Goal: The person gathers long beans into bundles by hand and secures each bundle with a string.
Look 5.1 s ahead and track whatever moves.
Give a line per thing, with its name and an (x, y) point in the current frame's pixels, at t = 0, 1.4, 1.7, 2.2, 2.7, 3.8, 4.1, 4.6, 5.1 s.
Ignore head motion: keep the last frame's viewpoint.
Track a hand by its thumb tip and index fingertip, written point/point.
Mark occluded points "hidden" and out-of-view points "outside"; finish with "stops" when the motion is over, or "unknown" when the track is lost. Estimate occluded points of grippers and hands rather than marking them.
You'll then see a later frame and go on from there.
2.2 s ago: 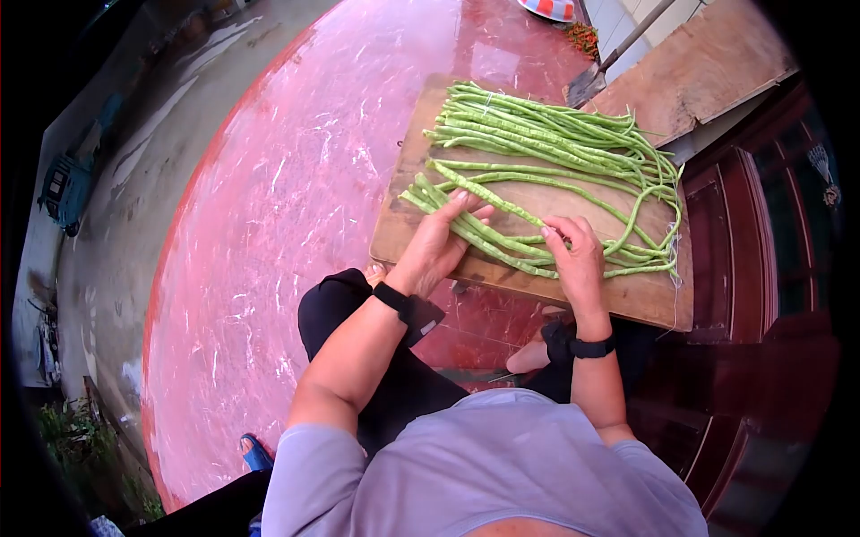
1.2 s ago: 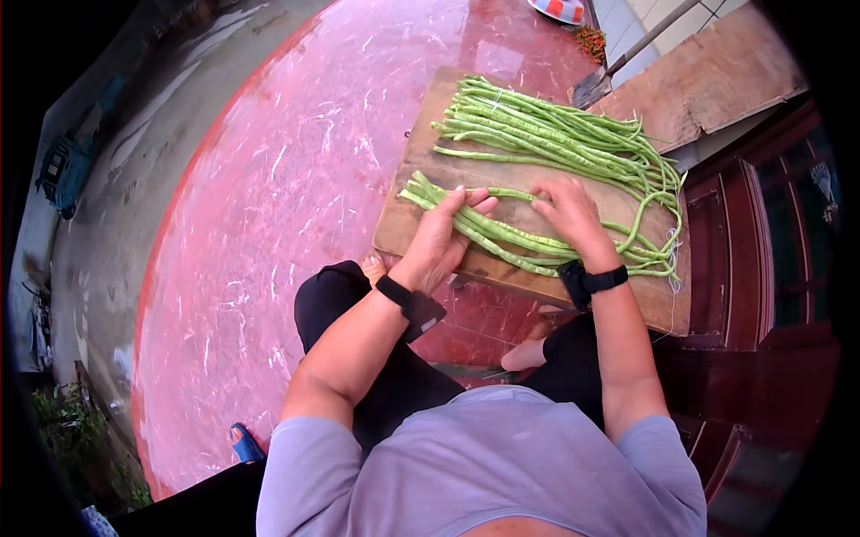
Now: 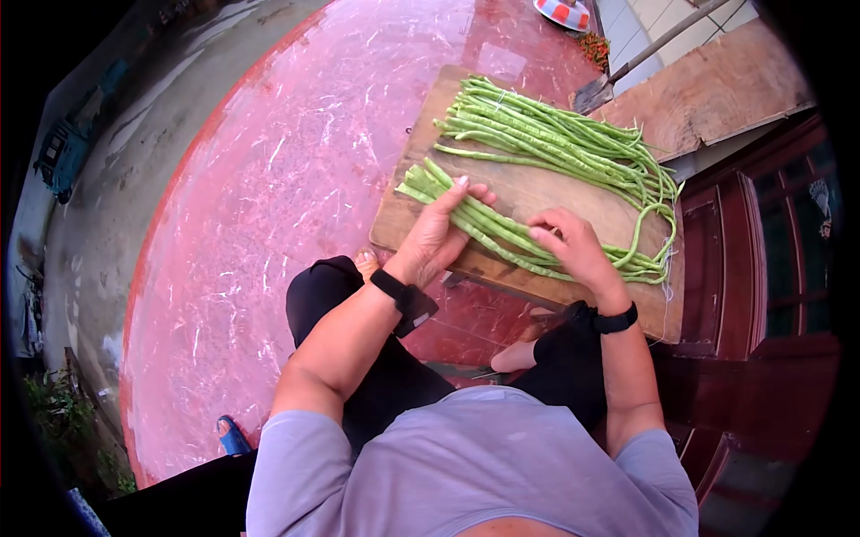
bunch of green long beans: (500, 235) (507, 234) (510, 234) (509, 240) (508, 238) (514, 237) (518, 241) (538, 252) (540, 249)
single green long bean: hidden hidden (546, 176) (540, 198) (529, 231) hidden hidden hidden hidden
left hand: (465, 179)/(472, 185) (463, 180)/(469, 184) (463, 179)/(471, 181) (465, 181)/(478, 175) (470, 181)/(478, 178) (468, 183)/(474, 166) (471, 199)/(480, 171) (463, 187)/(469, 181) (458, 182)/(468, 183)
right hand: (537, 234)/(534, 226) (548, 181)/(547, 162) (543, 183)/(547, 167) (542, 207)/(535, 190) (529, 234)/(523, 218) (540, 217)/(536, 196) (532, 233)/(533, 213) (519, 238)/(524, 214) (499, 256)/(524, 215)

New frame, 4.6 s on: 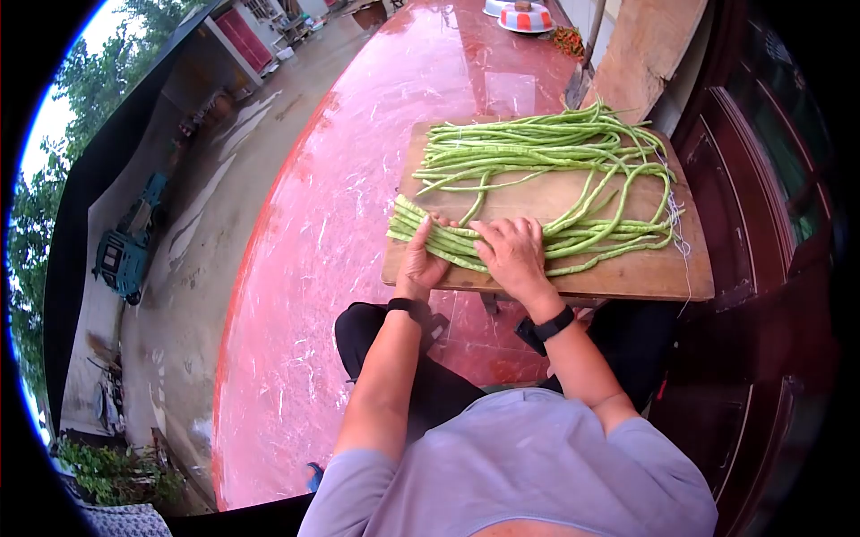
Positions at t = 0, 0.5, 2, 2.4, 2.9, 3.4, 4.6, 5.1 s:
bunch of green long beans: (508, 251) (513, 249) (517, 249) (520, 251) (520, 250) (521, 250) (518, 251) (526, 240)
thin white string: (677, 228) (677, 228) (675, 231) (683, 166) (671, 197) (676, 189) (702, 180) (637, 181)
left hand: (428, 220)/(435, 214) (421, 218)/(432, 215) (431, 225)/(430, 218) (431, 226)/(432, 218) (431, 226)/(432, 218) (430, 226)/(432, 218) (432, 229)/(433, 217) (540, 212)/(553, 186)
right hand: (482, 245)/(478, 224) (477, 265)/(483, 225) (686, 264)/(695, 264) (743, 129)/(745, 125) (679, 196)/(686, 196) (699, 193)/(698, 194) (732, 150)/(737, 157) (637, 168)/(638, 176)

